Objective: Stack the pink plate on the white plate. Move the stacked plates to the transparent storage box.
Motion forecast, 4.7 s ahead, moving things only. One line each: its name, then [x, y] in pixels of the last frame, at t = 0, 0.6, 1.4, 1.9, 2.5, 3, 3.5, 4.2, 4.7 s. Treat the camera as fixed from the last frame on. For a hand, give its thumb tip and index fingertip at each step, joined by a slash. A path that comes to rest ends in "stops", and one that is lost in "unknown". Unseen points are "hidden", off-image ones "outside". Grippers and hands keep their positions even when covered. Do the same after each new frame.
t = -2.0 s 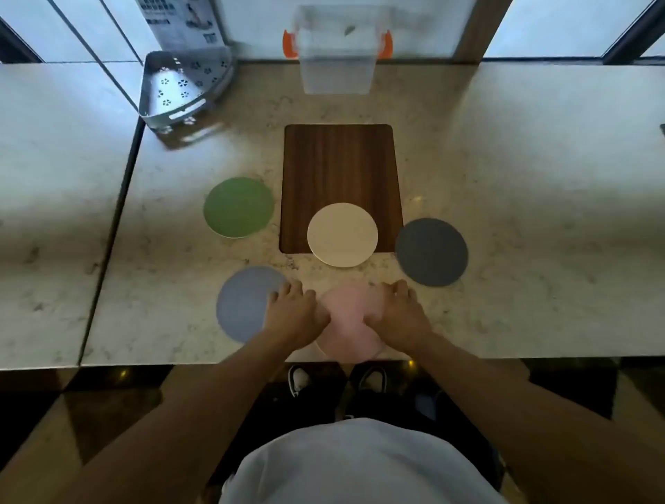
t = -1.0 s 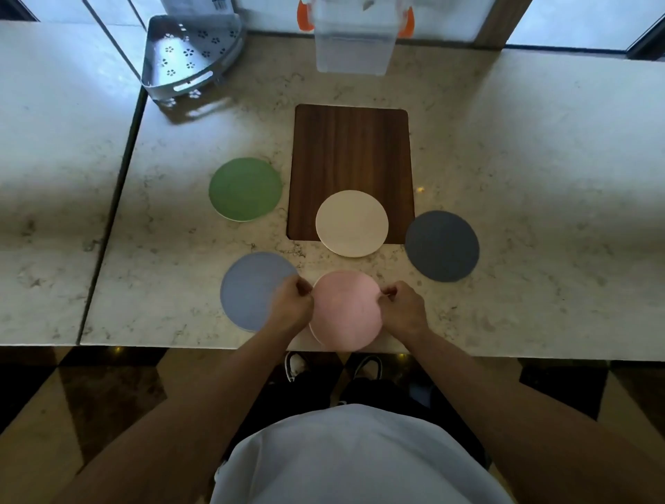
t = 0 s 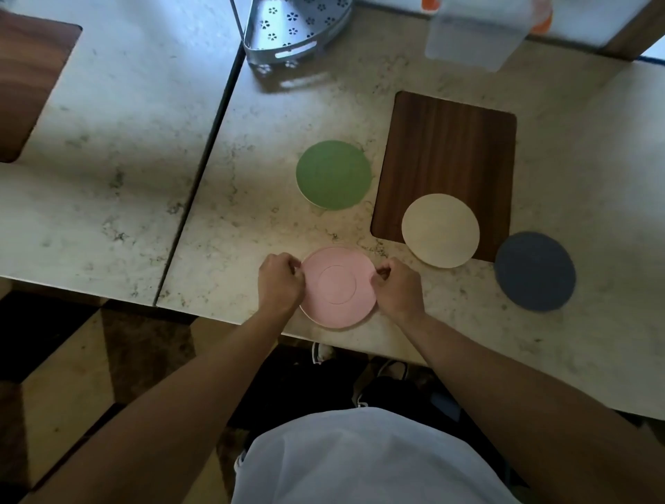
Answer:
pink plate: [337, 287] [338, 288] [418, 247] [444, 230] [444, 229] [444, 229] [386, 200] [334, 170] [334, 172]
left hand: [295, 271]/[299, 268] [300, 273]/[300, 275] [381, 235]/[389, 230] [411, 220]/[417, 211] [408, 217]/[411, 226] [412, 218]/[408, 209] [349, 186]/[351, 191] [296, 169]/[301, 171] [300, 165]/[302, 170]
right hand: [376, 273]/[377, 271] [379, 282]/[377, 286] [458, 241]/[461, 237] [483, 222]/[481, 219] [481, 219]/[479, 224] [477, 219]/[474, 226] [417, 188]/[412, 189] [369, 161]/[369, 171] [365, 166]/[365, 175]

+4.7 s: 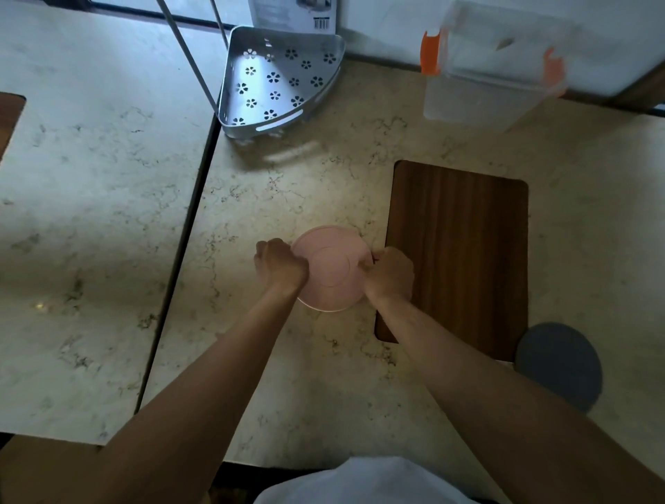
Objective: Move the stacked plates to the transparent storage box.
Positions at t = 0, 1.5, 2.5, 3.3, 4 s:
pink plate: [330, 268] [568, 366] [565, 371] [561, 375] [471, 326]
dark gray plate: [560, 365] [560, 365] [560, 365] [537, 410] hidden
left hand: [291, 263]/[293, 267] [534, 349]/[537, 337] [531, 350]/[522, 355] [529, 349]/[537, 354] [426, 308]/[437, 315]
right hand: [365, 258]/[365, 267] [615, 370]/[609, 362] [607, 375]/[596, 375] [605, 379]/[593, 374] [510, 316]/[503, 319]

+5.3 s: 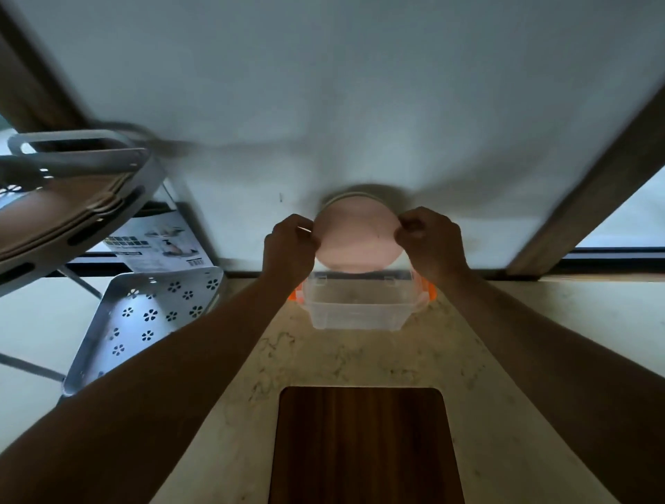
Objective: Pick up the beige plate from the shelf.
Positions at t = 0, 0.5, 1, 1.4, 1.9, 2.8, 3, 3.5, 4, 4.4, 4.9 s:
pink plate: [356, 235] [360, 246] [359, 253] stops
left hand: [314, 243]/[317, 233] [320, 249]/[324, 241] [318, 252]/[323, 243] [318, 253]/[323, 244] [318, 257]/[323, 249] [326, 249]/[319, 239] [330, 252]/[320, 235] [310, 243]/[301, 230] [140, 252]/[130, 236] outside [11, 255]/[34, 248]
right hand: [400, 232]/[396, 223] [394, 245]/[397, 238] [393, 251]/[397, 243] [395, 250]/[399, 243] [391, 253]/[398, 246] [392, 250]/[399, 244] [390, 252]/[402, 236] [375, 247]/[390, 226] [231, 228]/[245, 227] [41, 221]/[81, 263] [68, 214]/[81, 226]

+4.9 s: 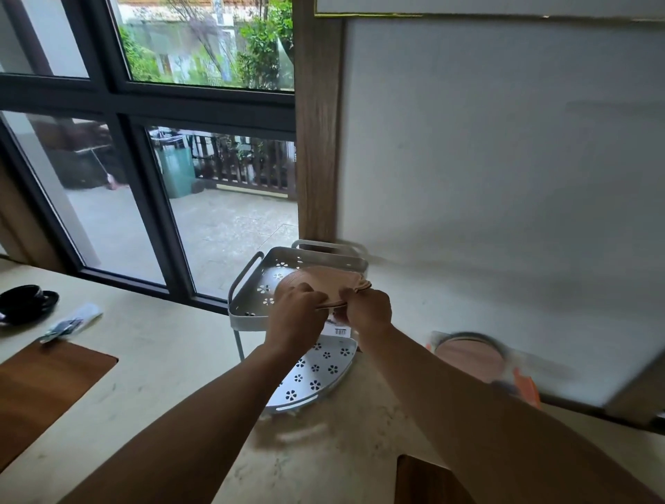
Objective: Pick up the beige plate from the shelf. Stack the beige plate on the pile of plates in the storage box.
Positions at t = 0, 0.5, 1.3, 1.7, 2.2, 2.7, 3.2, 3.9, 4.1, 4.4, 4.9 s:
beige plates with hanging tabs: [318, 286] [365, 275] [541, 403] [529, 375] [488, 354] [472, 364] [471, 365] [470, 365] [469, 366] [467, 366] [471, 361]
left hand: [322, 307]/[328, 306] [382, 315]/[363, 293] [510, 364]/[508, 346] [503, 336]/[507, 334] [467, 324]/[472, 326] [453, 338]/[453, 339] [453, 339]/[454, 336] [446, 336]/[447, 335] [455, 348]/[453, 334] stops
right hand: [343, 291]/[342, 298] [376, 265]/[369, 263] [589, 357]/[586, 367] [577, 343]/[583, 353] [516, 336]/[519, 345] [494, 346]/[494, 347] [494, 346]/[493, 339] [505, 354]/[503, 347] [502, 361]/[502, 348] [502, 362]/[502, 349] [499, 354]/[505, 350]

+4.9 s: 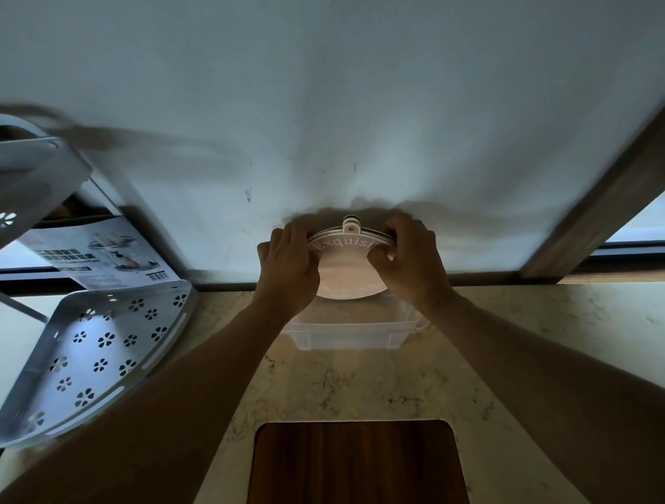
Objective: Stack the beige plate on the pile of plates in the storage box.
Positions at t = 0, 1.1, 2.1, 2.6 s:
beige plates with hanging tabs: [349, 265] [345, 252] [345, 266] [346, 267]
left hand: [310, 254]/[310, 239] [305, 236]/[308, 218] [310, 249]/[309, 246] [309, 249]/[310, 241]

